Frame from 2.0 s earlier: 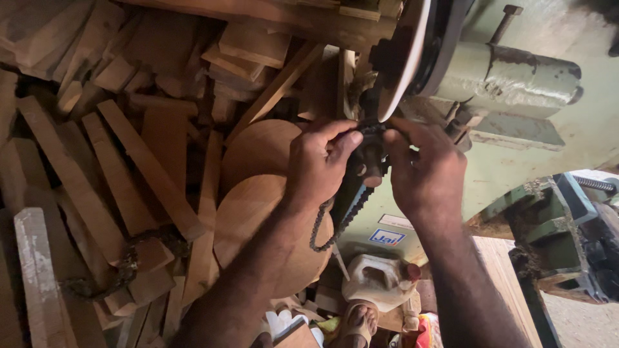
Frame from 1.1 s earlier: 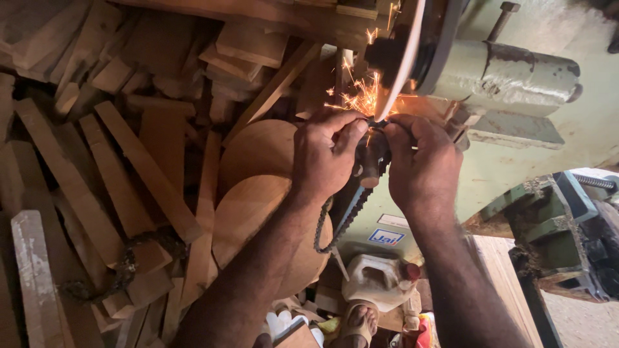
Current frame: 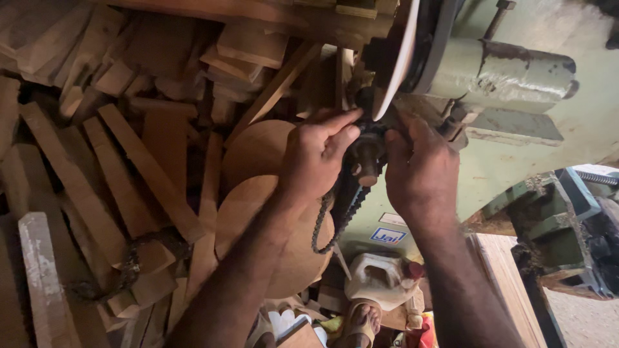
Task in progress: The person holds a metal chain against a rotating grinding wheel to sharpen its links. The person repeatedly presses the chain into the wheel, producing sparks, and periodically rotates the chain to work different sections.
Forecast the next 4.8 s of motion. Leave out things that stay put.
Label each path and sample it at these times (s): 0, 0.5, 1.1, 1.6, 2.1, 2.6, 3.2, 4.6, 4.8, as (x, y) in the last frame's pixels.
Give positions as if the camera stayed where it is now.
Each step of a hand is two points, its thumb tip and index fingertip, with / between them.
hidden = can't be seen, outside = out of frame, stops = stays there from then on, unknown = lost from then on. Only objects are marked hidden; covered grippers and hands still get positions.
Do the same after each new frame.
left hand: (357, 127)/(361, 111) (355, 126)/(361, 119) (358, 128)/(360, 121) (359, 128)/(361, 118) (351, 133)/(353, 121) (360, 125)/(359, 117) (363, 126)/(355, 120) (359, 139)/(360, 128) (359, 137)/(360, 126)
right hand: (393, 131)/(398, 122) (387, 129)/(390, 119) (389, 129)/(390, 122) (390, 129)/(391, 123) (388, 134)/(394, 116) (389, 129)/(391, 123) (390, 128)/(389, 123) (387, 140)/(388, 132) (386, 140)/(386, 128)

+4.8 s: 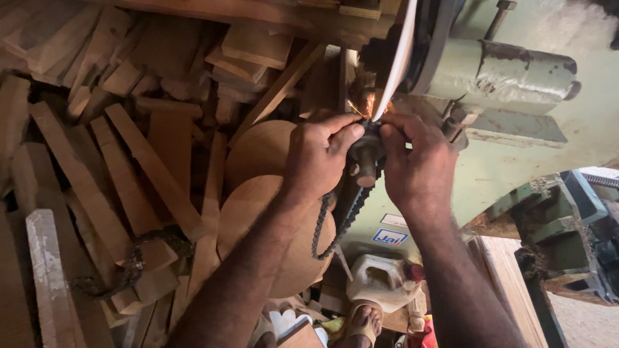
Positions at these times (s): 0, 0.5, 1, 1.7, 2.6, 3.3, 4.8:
left hand: (360, 127)/(361, 116) (362, 125)/(362, 114) (360, 122)/(358, 117) (353, 137)/(350, 123) (359, 120)/(361, 108) (357, 122)/(353, 122) (358, 129)/(359, 118)

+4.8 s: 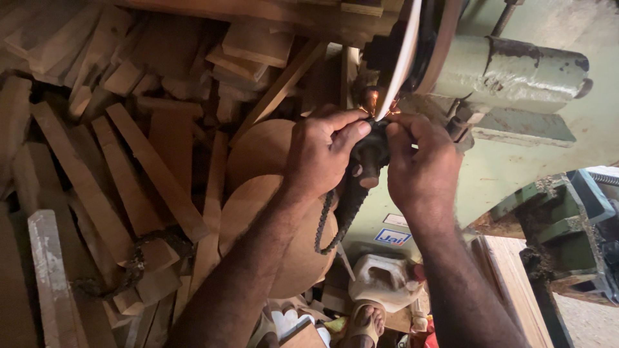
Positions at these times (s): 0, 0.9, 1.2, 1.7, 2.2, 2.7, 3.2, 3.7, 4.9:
dark metal cutting chain loop: (358, 198) (359, 198) (359, 194) (376, 183) (372, 189) (388, 203) (405, 263) outside outside
left hand: (366, 125)/(367, 114) (363, 137)/(364, 123) (353, 145)/(358, 115) (350, 136)/(363, 115) (359, 140)/(359, 121) (379, 151)/(375, 132) (376, 246)/(386, 230) outside outside
right hand: (394, 127)/(398, 121) (396, 135)/(397, 128) (416, 196)/(431, 171) unknown

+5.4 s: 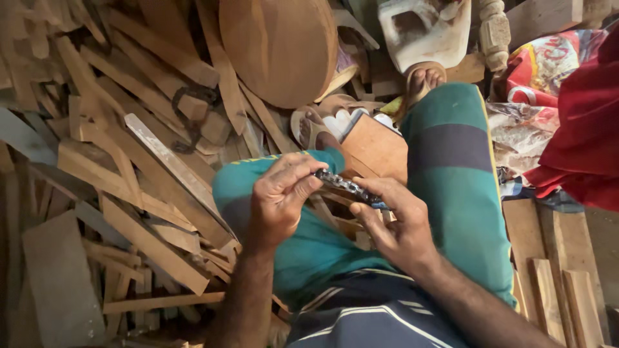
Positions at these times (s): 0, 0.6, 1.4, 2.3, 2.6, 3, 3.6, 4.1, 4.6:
dark metal cutting chain loop: (344, 187) (335, 149) (286, 1) outside outside outside outside outside outside
left hand: (318, 180)/(322, 167) (311, 142)/(318, 126) outside outside outside outside outside outside outside
right hand: (356, 205)/(360, 180) (335, 148)/(336, 129) outside outside outside outside outside outside outside

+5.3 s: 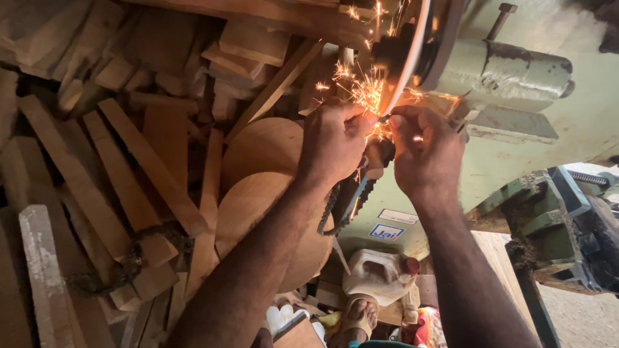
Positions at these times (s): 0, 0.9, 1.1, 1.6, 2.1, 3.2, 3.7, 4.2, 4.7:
left hand: (373, 118)/(366, 120) (370, 122)/(370, 113) (366, 129)/(367, 115) (374, 125)/(376, 113) (371, 120)/(376, 113) (366, 127)/(368, 114) (367, 116)/(367, 111) (371, 113)/(368, 113) (367, 115)/(361, 118)

